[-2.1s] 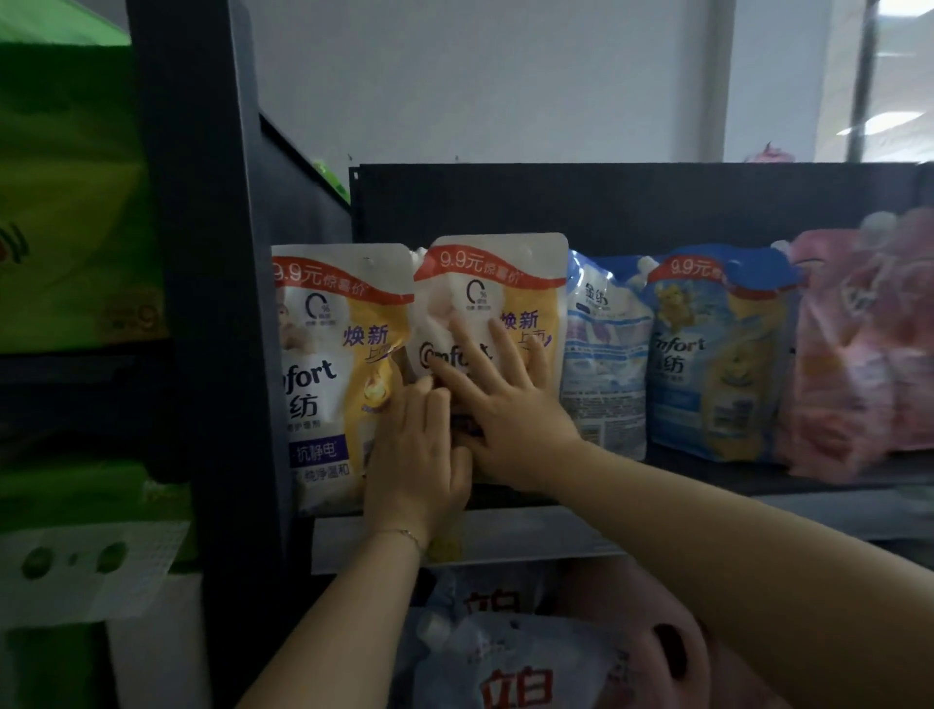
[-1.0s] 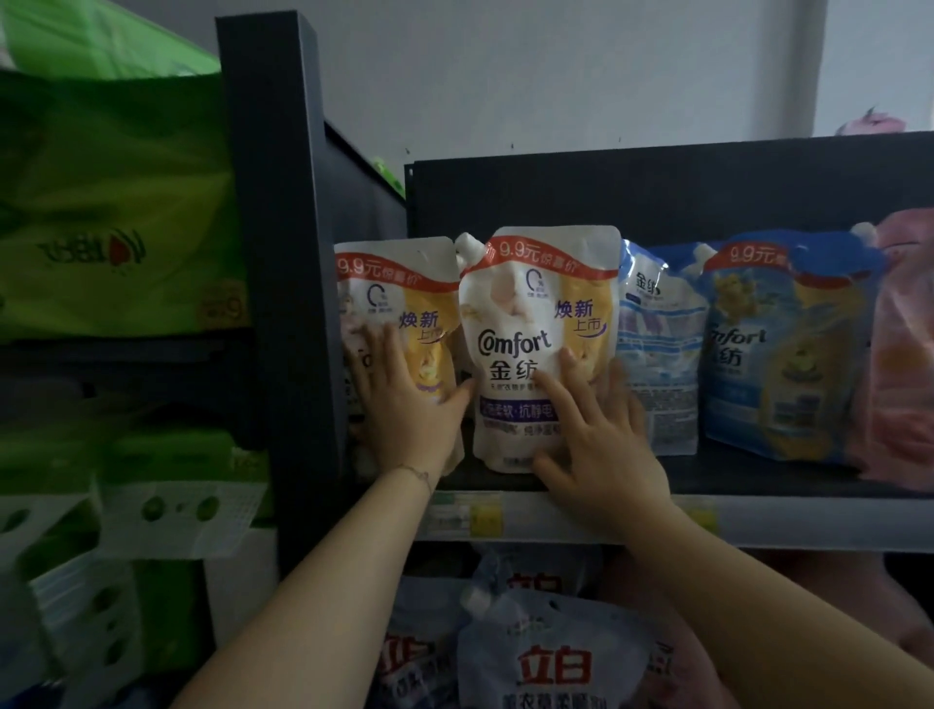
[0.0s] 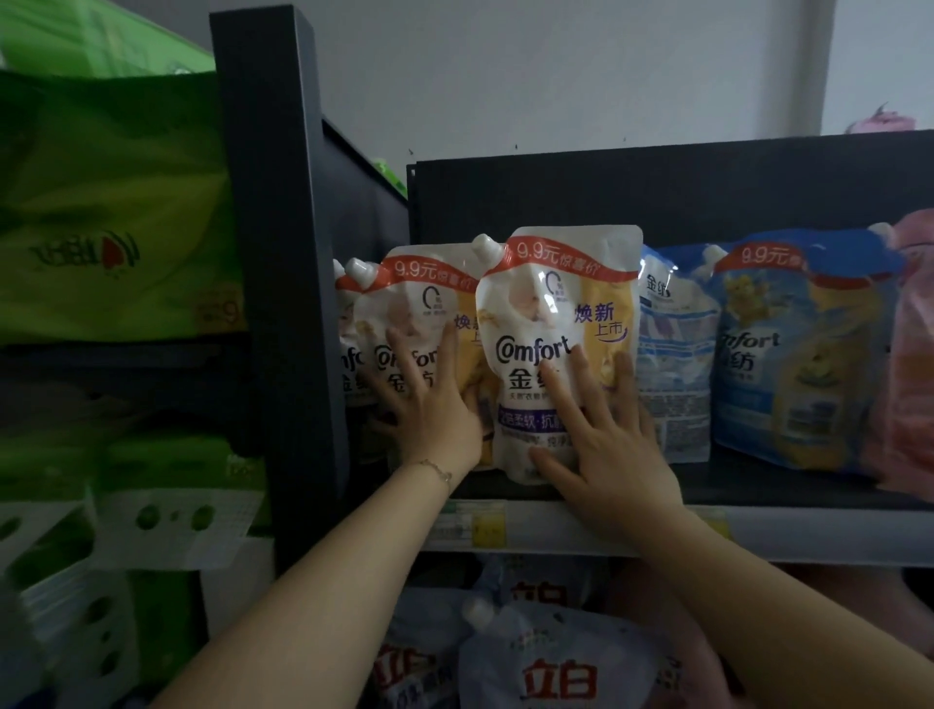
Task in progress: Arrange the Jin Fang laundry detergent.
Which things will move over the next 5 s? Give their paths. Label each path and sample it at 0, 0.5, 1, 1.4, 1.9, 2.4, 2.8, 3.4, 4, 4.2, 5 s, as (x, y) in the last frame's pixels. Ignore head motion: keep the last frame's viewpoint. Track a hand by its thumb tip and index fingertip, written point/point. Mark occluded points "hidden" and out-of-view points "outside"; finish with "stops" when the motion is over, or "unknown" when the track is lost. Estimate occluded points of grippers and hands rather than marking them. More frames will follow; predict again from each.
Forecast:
white and yellow Comfort pouch: (419, 354) (412, 360) (406, 357) (405, 353) (391, 362) stops
white and yellow Comfort pouch: (558, 354) (560, 354) (562, 354) (568, 353) (534, 352) (523, 354) (517, 354) (524, 354) stops
left hand: (470, 387)/(454, 313) (446, 401)/(436, 323) (483, 417)/(472, 322) (479, 411)/(477, 346) (569, 385)/(481, 324) (549, 378)/(466, 320) (534, 388)/(483, 315) (453, 362)/(410, 312) (415, 311)/(402, 270) (419, 283)/(406, 228) (409, 223)/(405, 245)
right hand: (530, 446)/(547, 361) (529, 448)/(552, 361) (529, 447)/(552, 358) (540, 437)/(569, 345) (554, 421)/(569, 367) (532, 412)/(552, 382) (507, 391)/(530, 370) (547, 407)/(572, 376) (444, 455)/(436, 384) (413, 461)/(398, 381) (404, 464)/(397, 383)

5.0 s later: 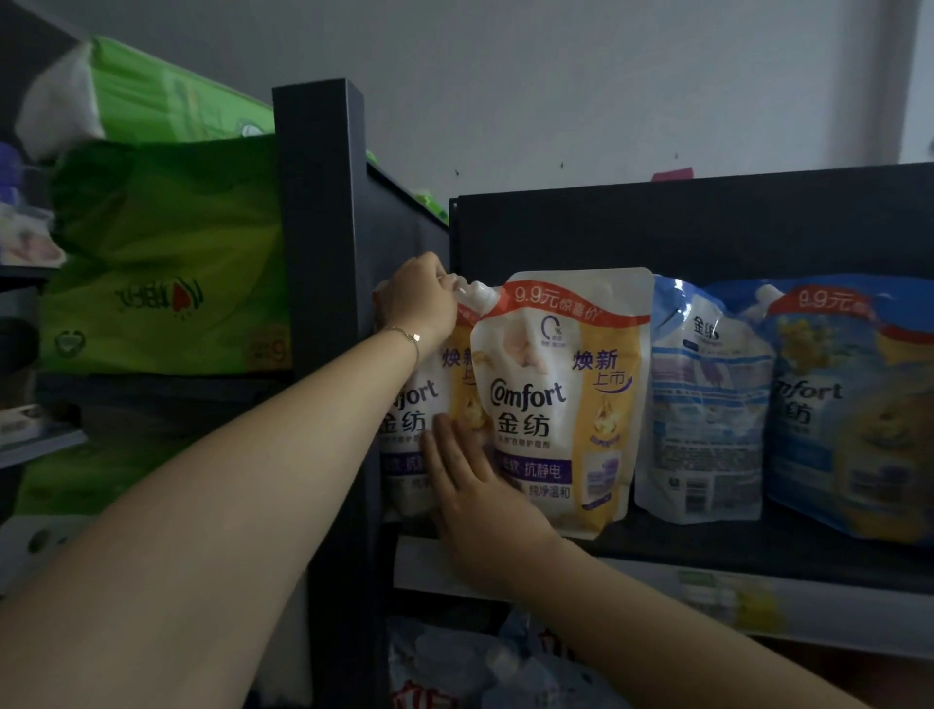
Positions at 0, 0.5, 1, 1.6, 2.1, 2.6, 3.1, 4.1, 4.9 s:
blue Comfort pouch: (705, 402) (705, 402) (705, 402) (702, 396) (702, 396) (704, 400) (720, 400) (764, 409) (763, 400)
left hand: (447, 264)/(442, 286) (475, 305)/(469, 286) (587, 375)/(588, 360) (708, 482)/(688, 439) (713, 494)/(678, 488) (709, 489)/(695, 445) (718, 489)/(706, 459) (727, 507)/(733, 448) (742, 515)/(752, 432)
right hand: (433, 503)/(429, 422) (450, 498)/(440, 453) (619, 445)/(628, 435) (716, 493)/(726, 435) (720, 500)/(734, 442) (713, 487)/(706, 425) (724, 478)/(760, 424) (773, 443)/(786, 455) (804, 498)/(860, 418)

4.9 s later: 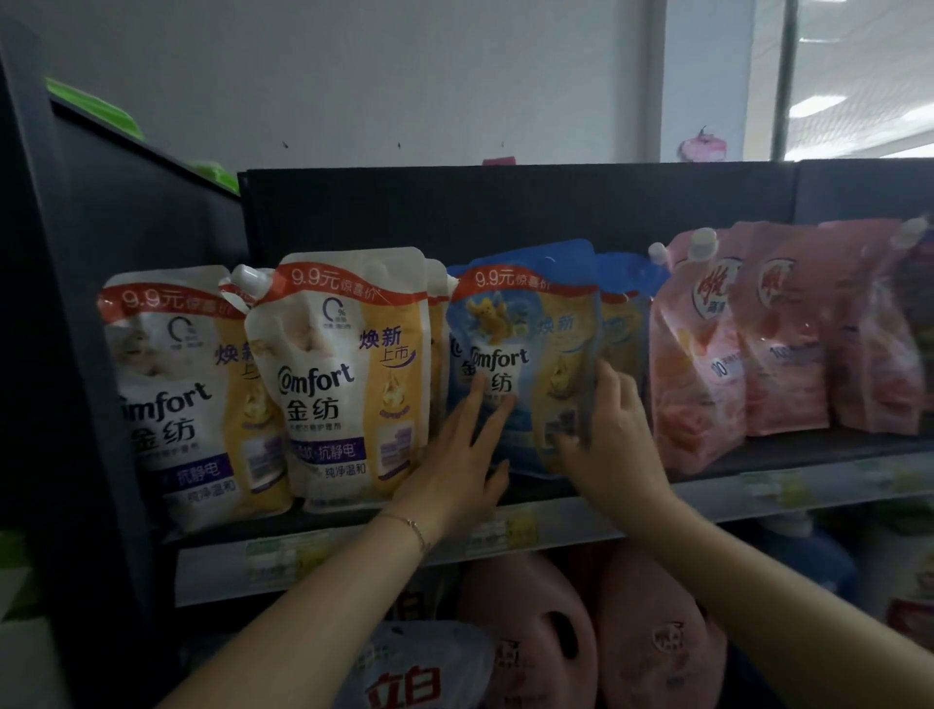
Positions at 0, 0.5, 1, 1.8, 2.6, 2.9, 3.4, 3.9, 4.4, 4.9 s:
blue Comfort pouch: (525, 358) (514, 361) (515, 362) (500, 363) (493, 359) (494, 359) (493, 356) (493, 360) stops
blue Comfort pouch: (622, 344) (622, 344) (622, 344) (622, 344) (602, 353) (606, 351) (608, 351) (604, 359) (619, 341) (604, 318)
left hand: (513, 456)/(515, 386) (512, 456)/(522, 398) (519, 438)/(476, 370) (514, 414)/(502, 325) (529, 440)/(520, 341) (496, 444)/(498, 351) (516, 456)/(506, 358) (548, 456)/(537, 396) (538, 399)/(522, 380) (551, 354)/(598, 368)
right hand: (555, 434)/(587, 365) (540, 433)/(540, 390) (516, 434)/(539, 378) (512, 434)/(518, 381) (611, 437)/(616, 436) (622, 423)/(636, 434) (601, 400)/(629, 379) (609, 403)/(619, 405) (653, 375)/(663, 403) (661, 354)/(667, 391)

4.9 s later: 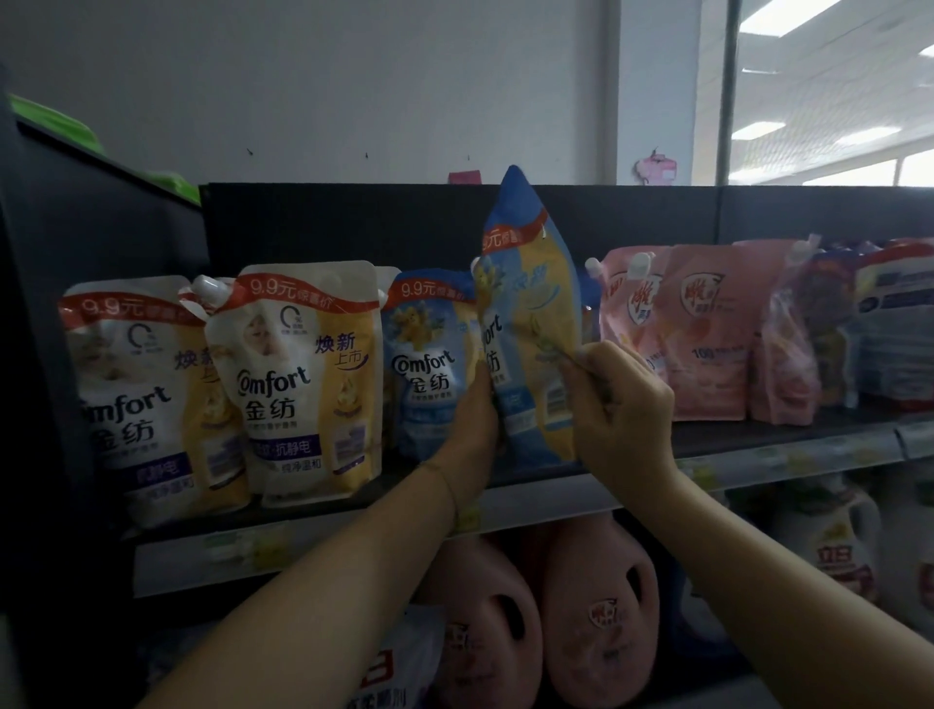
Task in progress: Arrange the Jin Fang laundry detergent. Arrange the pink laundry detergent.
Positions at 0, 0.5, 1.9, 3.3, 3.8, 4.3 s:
blue Comfort pouch: (530, 325) (474, 331) (467, 370) (458, 373) stops
left hand: (490, 357)/(531, 369) (412, 348)/(436, 352) (479, 402)/(428, 362) (635, 413)/(597, 384) (660, 397)/(620, 377) (660, 443)/(611, 381)
right hand: (573, 355)/(578, 386) (527, 362)/(543, 387) (474, 440)/(519, 410) (662, 408)/(678, 418) (658, 393)/(670, 404) (626, 359)/(613, 356)

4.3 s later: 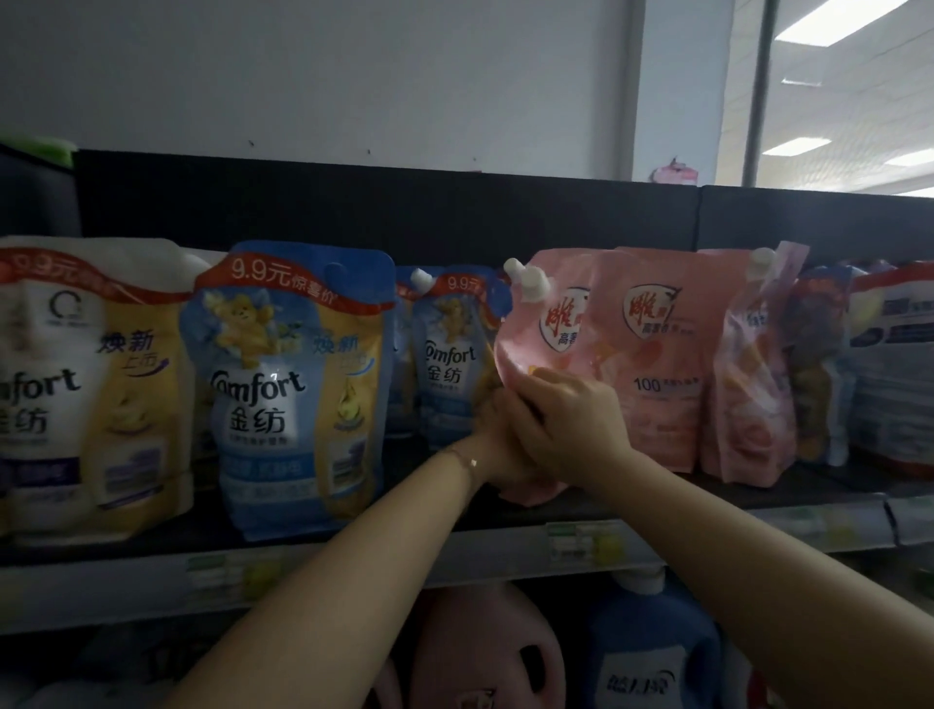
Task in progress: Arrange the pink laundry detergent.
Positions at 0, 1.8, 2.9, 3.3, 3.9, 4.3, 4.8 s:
pink spouted detergent pouch: (555, 373) (572, 385) (624, 394) (642, 373) (671, 368) stops
left hand: (566, 496)/(534, 409) (511, 399)/(503, 352) (627, 504)/(599, 439) (567, 478)/(569, 460) (629, 462)/(609, 430) (601, 457)/(555, 418) (653, 471)/(625, 431)
right hand: (508, 387)/(500, 381) (547, 397)/(540, 399) (584, 401)/(571, 396) (565, 405)/(554, 391) (601, 377)/(592, 373) (591, 387)/(598, 389) (687, 424)/(708, 450)

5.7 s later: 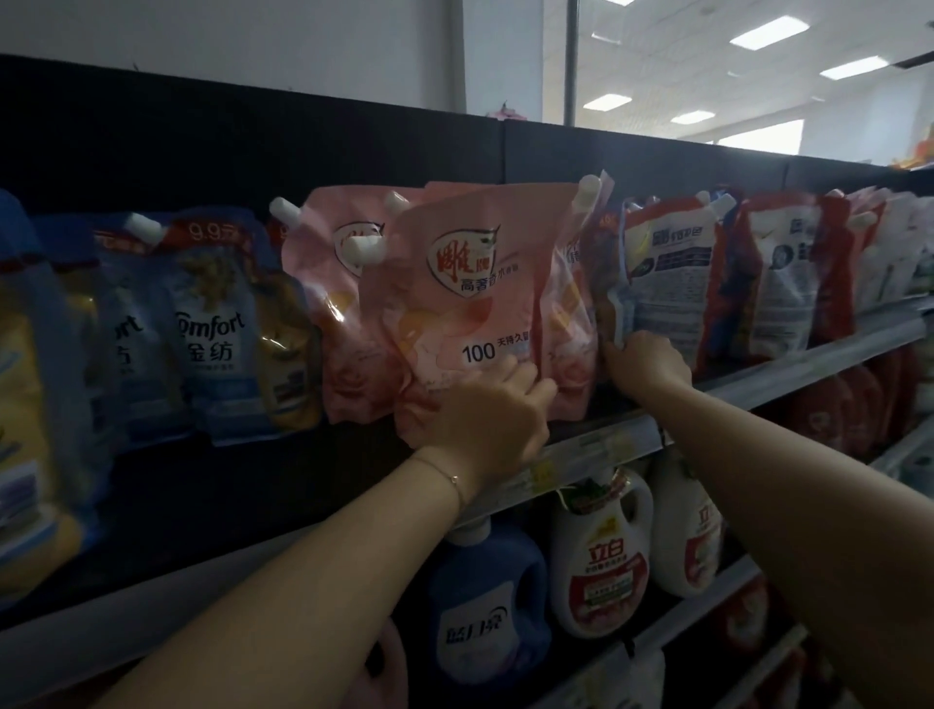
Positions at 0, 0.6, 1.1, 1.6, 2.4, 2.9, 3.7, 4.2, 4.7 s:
pink spouted detergent pouch: (467, 314) (460, 306) (444, 318) (457, 305) (474, 319) (474, 315) stops
pink spouted detergent pouch: (572, 304) (570, 299) (578, 305) (579, 294) (585, 293) stops
blue Comfort pouch: (611, 295) (610, 288) (633, 287) (672, 237) (587, 202) (438, 254) (261, 317) (222, 341) (231, 334)
left hand: (529, 418)/(523, 408) (560, 410)/(550, 379) (569, 407)/(580, 350) (573, 392)/(577, 353) (496, 374)/(521, 356) unknown
right hand: (604, 330)/(627, 363) (616, 339)/(617, 352) (648, 337)/(646, 344) (626, 294)/(635, 290) (561, 253)/(577, 288) unknown

